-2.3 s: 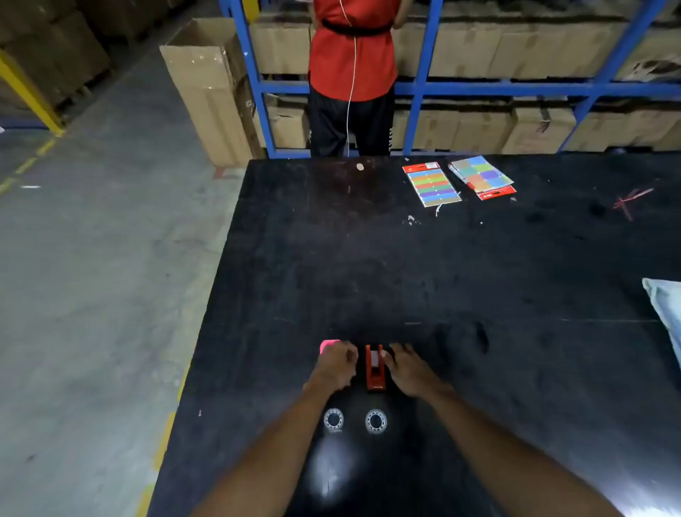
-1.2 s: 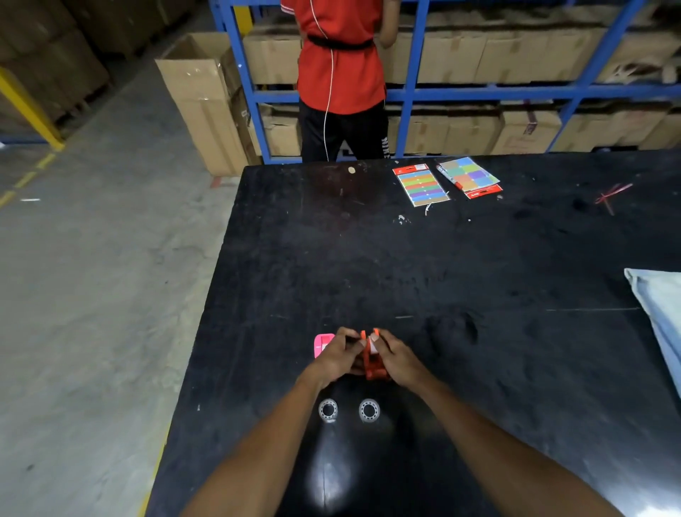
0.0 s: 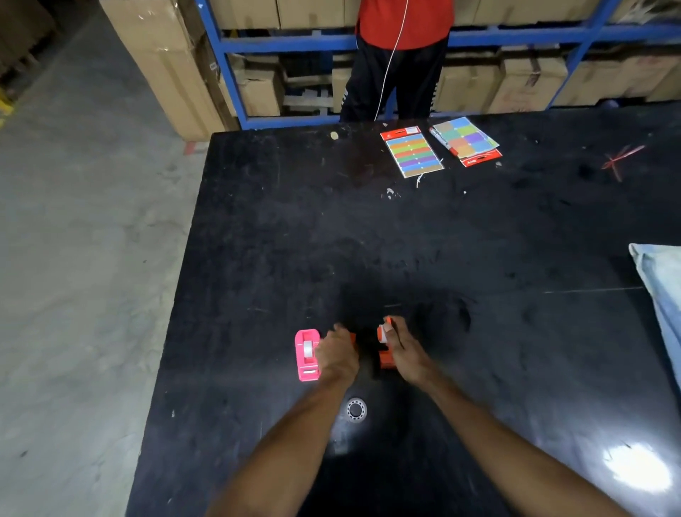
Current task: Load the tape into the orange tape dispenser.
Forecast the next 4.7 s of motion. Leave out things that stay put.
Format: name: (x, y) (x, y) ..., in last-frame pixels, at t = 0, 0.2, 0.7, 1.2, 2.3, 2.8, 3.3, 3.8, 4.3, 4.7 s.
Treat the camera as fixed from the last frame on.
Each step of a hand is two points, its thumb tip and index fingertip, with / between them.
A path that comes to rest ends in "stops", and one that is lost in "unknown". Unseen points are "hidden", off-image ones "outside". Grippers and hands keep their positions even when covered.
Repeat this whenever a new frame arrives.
orange tape dispenser body: (386, 348) (386, 350) (391, 352) (393, 373) (428, 372) (390, 402) (370, 401) (379, 374) (391, 350) (393, 347)
orange dispenser side cover: (353, 341) (354, 346) (352, 372) (351, 383) (351, 383) (351, 383) (351, 383) (346, 362) (354, 340) (363, 341)
small clear tape roll: (381, 334) (381, 337) (385, 335) (384, 345) (396, 404) stops
small clear tape roll: (356, 409) (356, 409) (356, 409) (356, 409) hidden (362, 399) (353, 382) (372, 354) (385, 337) (387, 333)
left hand: (344, 344)/(334, 327) (343, 342)/(334, 320) (349, 331)/(340, 323) (389, 368)/(388, 347) (381, 416)/(373, 377) (367, 416)/(364, 398) (360, 410)/(359, 388) (349, 382)/(348, 355) (345, 347)/(338, 324) (367, 338)/(356, 330)
right hand: (387, 325)/(382, 324) (386, 328)/(380, 325) (392, 327)/(385, 326) (390, 343)/(383, 345) (428, 361)/(423, 343) (382, 392)/(381, 366) (371, 383)/(361, 367) (384, 352)/(372, 343) (395, 332)/(386, 321) (396, 331)/(387, 322)

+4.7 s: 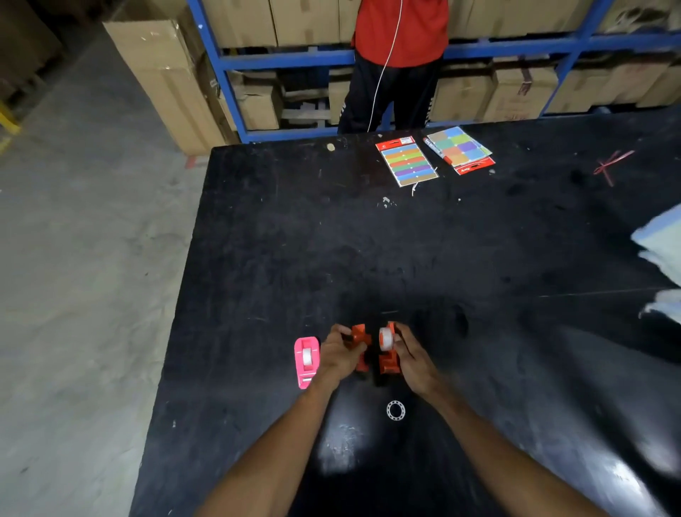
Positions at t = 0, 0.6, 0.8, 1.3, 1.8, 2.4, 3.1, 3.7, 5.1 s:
orange tape dispenser body: (390, 353) (374, 356) (364, 363) (350, 368) (341, 360) (330, 354) (322, 349) (321, 336) (345, 349)
orange dispenser side cover: (361, 348) (353, 365) (347, 371) (336, 376) (328, 365) (316, 356) (309, 351) (309, 338) (337, 347)
small clear tape roll: (385, 339) (368, 338) (358, 346) (345, 350) (337, 341) (326, 337) (315, 335) (318, 321) (344, 337)
left hand: (365, 345)/(354, 337) (357, 355)/(351, 338) (352, 361)/(346, 342) (339, 365)/(337, 345) (328, 355)/(334, 348) (320, 342)/(332, 335) (315, 340)/(324, 325) (310, 339)/(321, 323) (330, 348)/(335, 337)
right hand: (393, 337)/(384, 329) (376, 339)/(365, 328) (365, 342)/(354, 333) (352, 347)/(343, 344) (347, 338)/(335, 335) (331, 346)/(323, 332) (318, 346)/(323, 354) (319, 378)/(325, 380) (355, 357)/(344, 349)

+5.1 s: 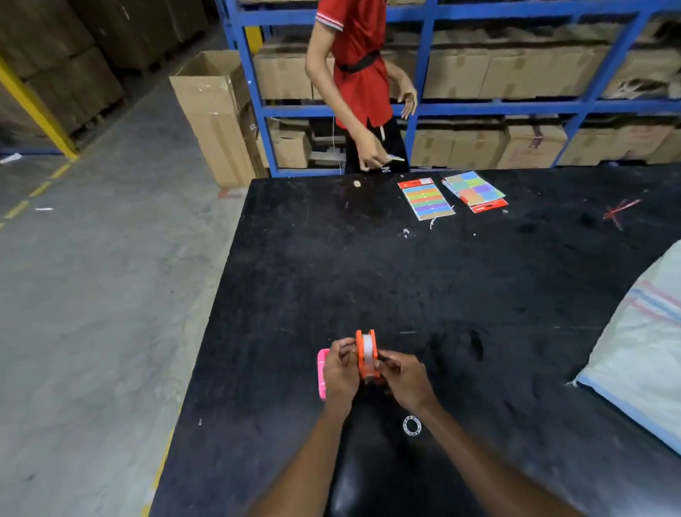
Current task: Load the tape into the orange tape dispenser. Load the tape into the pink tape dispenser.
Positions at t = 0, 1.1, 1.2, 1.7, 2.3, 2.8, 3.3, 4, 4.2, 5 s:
orange tape dispenser body: (368, 357) (369, 371) (370, 373) (370, 366) (369, 358) stops
orange dispenser side cover: (361, 354) (362, 369) (363, 370) (362, 364) (362, 357) stops
small clear tape roll: (367, 346) (368, 362) (369, 363) (368, 361) stops
small clear tape roll: (330, 427) (330, 427) (330, 427) (330, 427) (330, 427) (330, 427) (330, 427) (330, 427) (330, 427) (329, 380)
small clear tape roll: hidden (330, 366) (330, 366) (330, 366) (330, 366) (329, 365) (327, 365) (361, 431) stops
small tape spindle: hidden hidden hidden hidden hidden hidden (317, 367) (311, 386) (307, 383) (306, 385)
left hand: (354, 354)/(359, 344) (360, 379)/(373, 364) (358, 379)/(364, 361) (309, 386)/(304, 348) (328, 389)/(322, 349) (322, 403)/(315, 346) (318, 377)/(323, 367) (313, 386)/(315, 380) (310, 383)/(312, 378) (306, 388)/(310, 382)
right hand: (378, 364)/(368, 355) (383, 379)/(375, 368) (385, 378)/(378, 366) (341, 365)/(341, 361) (330, 377)/(329, 364) (329, 372)/(329, 364) (326, 371)/(328, 365) (357, 448)/(362, 426) (357, 450)/(359, 416) (327, 399)/(328, 377)

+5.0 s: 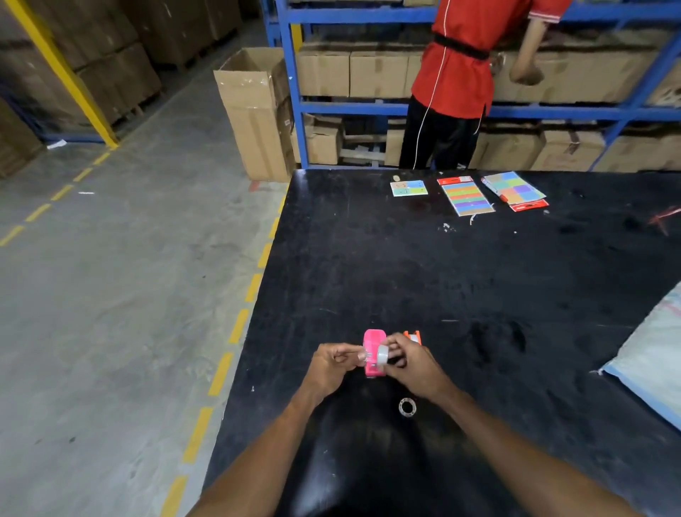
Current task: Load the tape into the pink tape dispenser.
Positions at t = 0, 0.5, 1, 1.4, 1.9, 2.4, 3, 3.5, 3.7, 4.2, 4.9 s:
small clear tape roll: (382, 355) (373, 357) (372, 358) (375, 365) (377, 358) (376, 343) stops
left hand: (364, 359)/(366, 354) (369, 361)/(369, 354) (368, 358)/(368, 353) (370, 363)/(373, 360) (374, 358)/(374, 355) (364, 348)/(364, 330) (364, 354)/(369, 331) (370, 352)/(361, 328) (365, 352)/(360, 327) (364, 354)/(362, 329) (360, 354)/(369, 336)
right hand: (382, 372)/(383, 351) (374, 373)/(371, 354) (372, 368)/(369, 349) (380, 372)/(373, 363) (380, 367)/(374, 353) (377, 347)/(373, 331) (377, 345)/(376, 336) (376, 342)/(373, 332) (378, 338)/(378, 337) (380, 336)/(379, 340) (379, 372)/(378, 367)

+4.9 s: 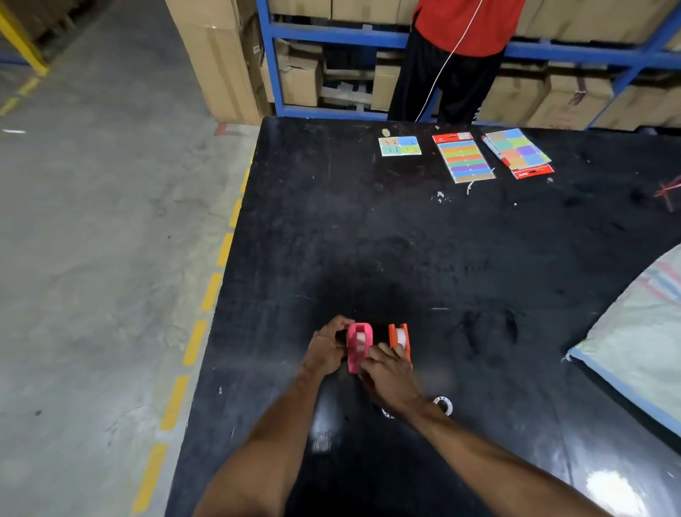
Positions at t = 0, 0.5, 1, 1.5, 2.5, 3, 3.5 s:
small clear tape roll: (443, 406) (443, 406) (443, 406) (443, 406) (432, 414) (345, 358) (322, 349)
small clear tape roll: (387, 413) hidden hidden hidden (386, 415) (309, 355) (305, 349)
left hand: (341, 350)/(351, 331) (340, 351)/(353, 327) (342, 349)/(353, 326) (346, 350)/(348, 313) (383, 418)/(393, 401) (310, 365)/(311, 350) (301, 353)/(306, 331)
right hand: (362, 376)/(360, 369) (367, 382)/(361, 365) (371, 391)/(361, 371) (379, 398)/(364, 369) (440, 422)/(428, 401) (348, 366)/(346, 347) (333, 364)/(331, 360)

